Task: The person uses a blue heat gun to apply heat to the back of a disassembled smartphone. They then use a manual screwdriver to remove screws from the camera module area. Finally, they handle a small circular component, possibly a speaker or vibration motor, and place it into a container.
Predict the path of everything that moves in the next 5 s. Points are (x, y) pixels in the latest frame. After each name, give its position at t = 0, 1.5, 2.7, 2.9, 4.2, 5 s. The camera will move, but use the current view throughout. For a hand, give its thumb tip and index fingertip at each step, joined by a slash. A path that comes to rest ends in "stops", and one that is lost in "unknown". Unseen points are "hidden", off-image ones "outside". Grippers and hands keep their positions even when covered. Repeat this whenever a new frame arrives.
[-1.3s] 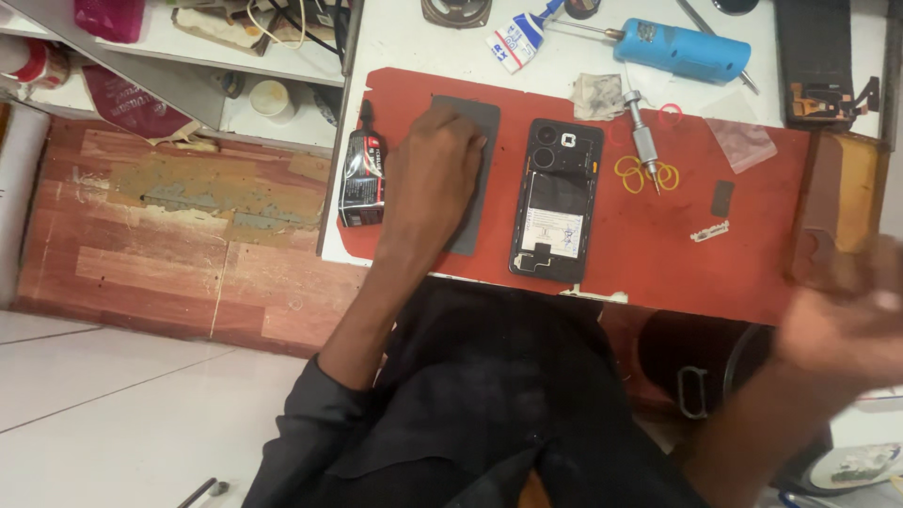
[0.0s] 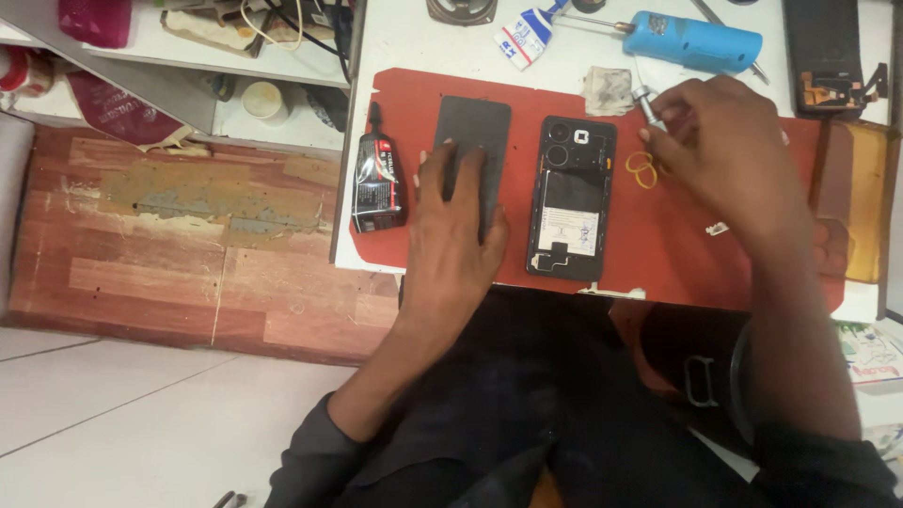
silver precision screwdriver: (653, 119) (512, 79) (486, 53) (524, 79) (538, 89) (543, 94)
gray phone back cover: (470, 167) (388, 109) (378, 111) (391, 115) (444, 153) (449, 149)
left hand: (499, 212)/(475, 144) (388, 168)/(373, 103) (409, 174)/(394, 110) (421, 188)/(426, 118) (481, 213)/(491, 203) (517, 156)/(492, 131)
right hand: (645, 133)/(662, 113) (516, 76)/(525, 16) (496, 43)/(504, 8) (543, 79)/(548, 18) (548, 91)/(556, 25) (554, 91)/(563, 21)

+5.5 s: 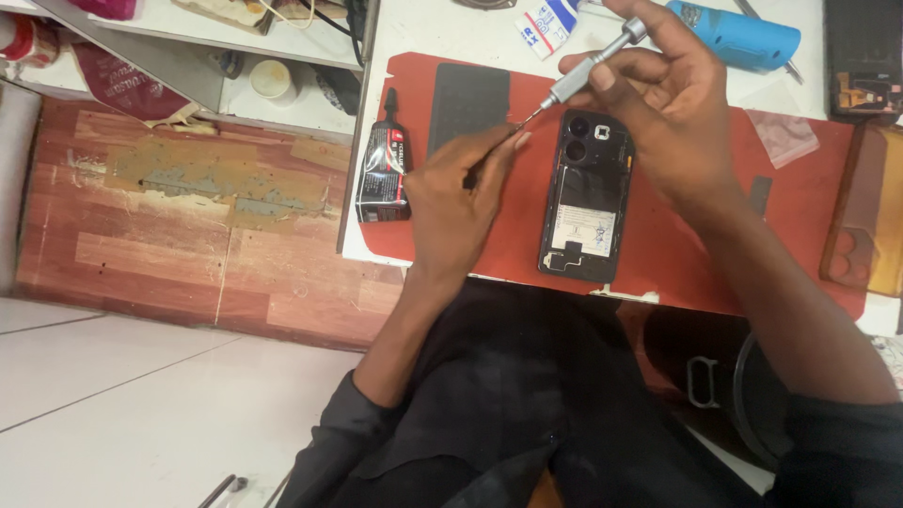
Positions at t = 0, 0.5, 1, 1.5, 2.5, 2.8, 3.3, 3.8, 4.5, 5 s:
silver precision screwdriver: (580, 78) (577, 80) (684, 57) (714, 86) (700, 101) (693, 110) (680, 103) (678, 93) (665, 148) (652, 158)
left hand: (518, 139)/(514, 125) (512, 142)/(514, 125) (539, 176)/(542, 159) (556, 210)/(575, 197) (563, 212)/(574, 193) (561, 214)/(574, 193) (563, 215)/(572, 194) (563, 212)/(572, 194) (577, 201)/(576, 188) (578, 202)/(574, 188)
right hand: (596, 73)/(607, 10) (590, 78)/(601, 16) (721, 41)/outside (710, 89)/(785, 26) (706, 103)/(752, 42) (691, 107)/(733, 51) (692, 114)/(703, 54) (678, 101)/(696, 33) (658, 158)/(736, 72) (642, 170)/(718, 83)

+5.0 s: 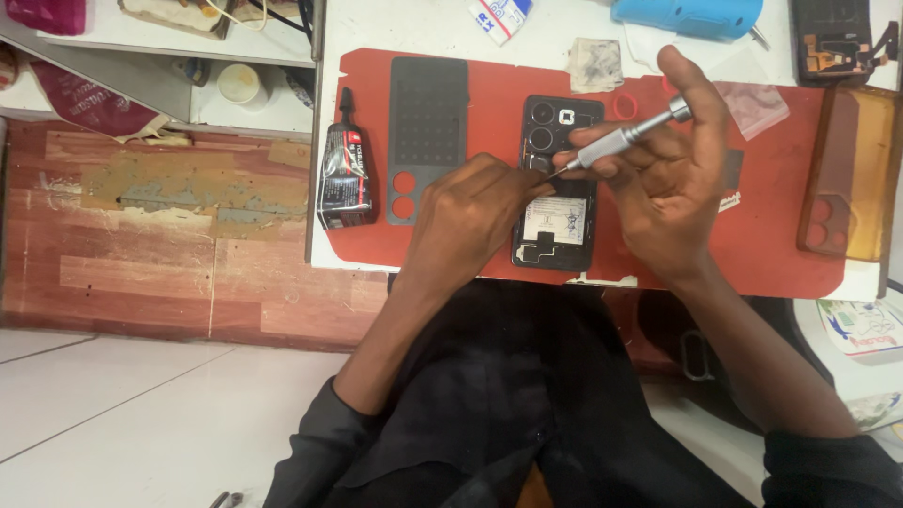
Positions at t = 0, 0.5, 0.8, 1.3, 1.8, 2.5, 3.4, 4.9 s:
silver precision screwdriver: (614, 141) (612, 141) (627, 131) (618, 104) (627, 98) (619, 101) (616, 106) (600, 124)
right hand: (604, 154)/(674, 57) (599, 151)/(668, 66) (625, 134)/(695, 46) (622, 107)/(667, 29) (612, 108)/(674, 23) (608, 99)/(654, 32) (602, 107)/(652, 33) (586, 137)/(608, 66)

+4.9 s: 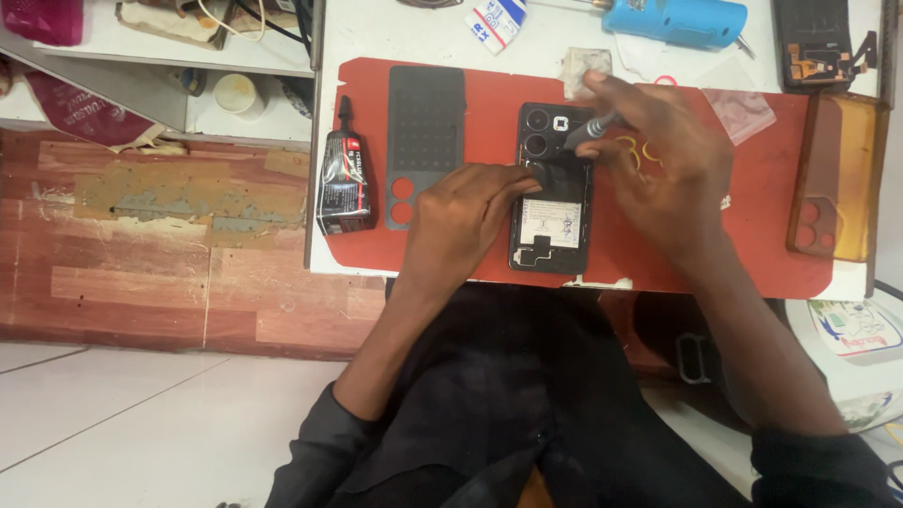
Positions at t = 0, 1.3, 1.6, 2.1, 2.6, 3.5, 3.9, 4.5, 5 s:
silver precision screwdriver: (593, 130) (642, 129) (660, 123) (652, 123) (650, 124) (649, 126) (648, 129) (630, 129) (620, 129)
left hand: (525, 186)/(523, 176) (525, 191)/(524, 177) (528, 193)/(527, 176) (534, 191)/(527, 180) (540, 197)/(545, 184) (561, 190)/(567, 164) (567, 188)/(568, 168) (535, 162)/(536, 155) (524, 158)/(521, 155)
right hand: (580, 143)/(600, 75) (624, 138)/(707, 65) (645, 126)/(721, 63) (636, 122)/(699, 62) (629, 127)/(693, 67) (632, 127)/(701, 65) (638, 125)/(695, 66) (632, 134)/(642, 66) (610, 148)/(637, 75)

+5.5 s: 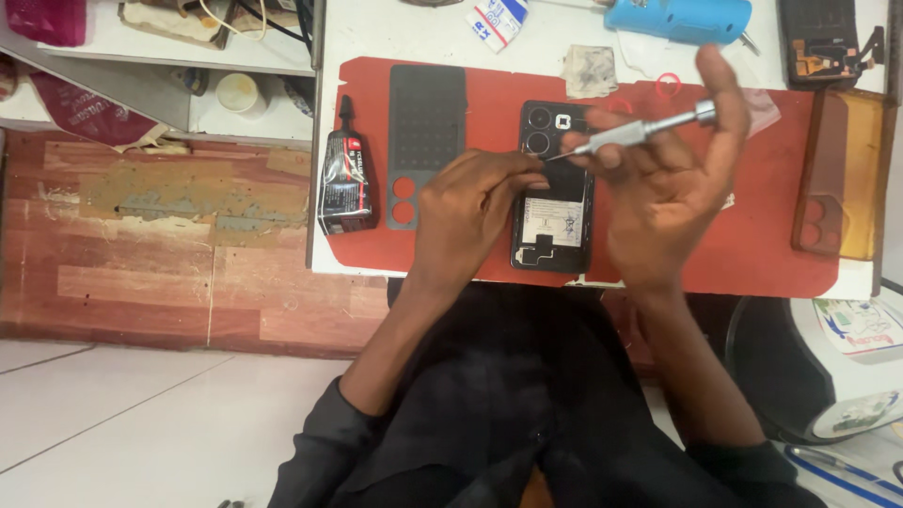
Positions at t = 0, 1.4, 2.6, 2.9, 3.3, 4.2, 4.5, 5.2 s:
silver precision screwdriver: (629, 134) (628, 64) (577, 81) (576, 81) (562, 84) (555, 79) (553, 87) (583, 114)
right hand: (603, 142)/(708, 71) (607, 74)/outside (559, 91)/(611, 17) (555, 95)/(608, 18) (556, 100)/(561, 26) (543, 100)/(557, 32) (542, 99)/(556, 26) (568, 130)/(619, 31)

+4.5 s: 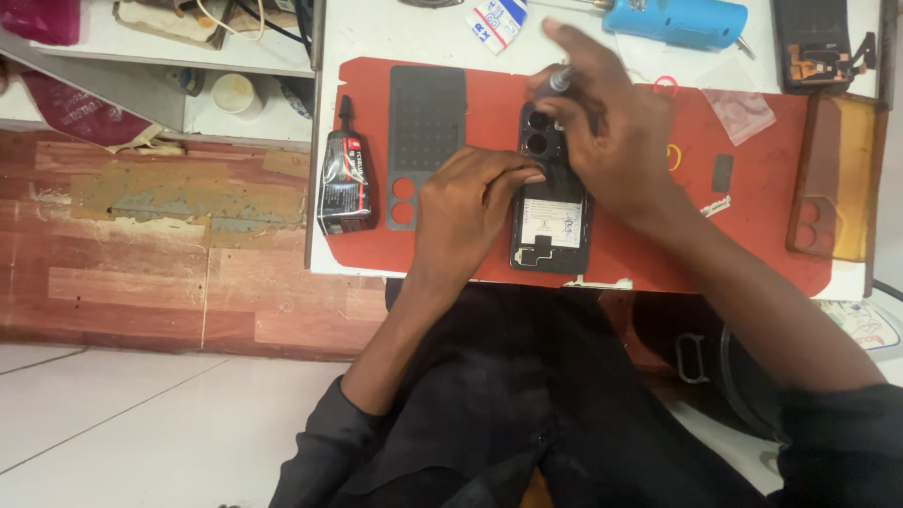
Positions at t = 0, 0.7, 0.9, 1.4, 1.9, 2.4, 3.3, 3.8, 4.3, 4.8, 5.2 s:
silver precision screwdriver: (555, 85) (584, 112) (582, 114) (581, 114) (593, 103) (618, 66) (612, 67) (585, 79) (585, 80) (602, 82) (578, 116)
left hand: (526, 170)/(527, 164) (522, 167)/(524, 160) (524, 168)/(525, 161) (527, 168)/(525, 161) (524, 167)/(524, 159) (529, 169)/(529, 164) (535, 168)/(527, 163) (531, 168)/(527, 162) (525, 171)/(527, 166) (511, 162)/(518, 154) (509, 163)/(516, 155)
right hand: (543, 97)/(558, 23) (569, 128)/(621, 29) (568, 128)/(622, 30) (568, 129)/(618, 33) (585, 108)/(649, 20) (611, 69)/outside (596, 72)/(661, 4) (575, 89)/(591, 17) (589, 91)/(589, 26) (591, 87)/(640, 5) (571, 127)/(618, 32)

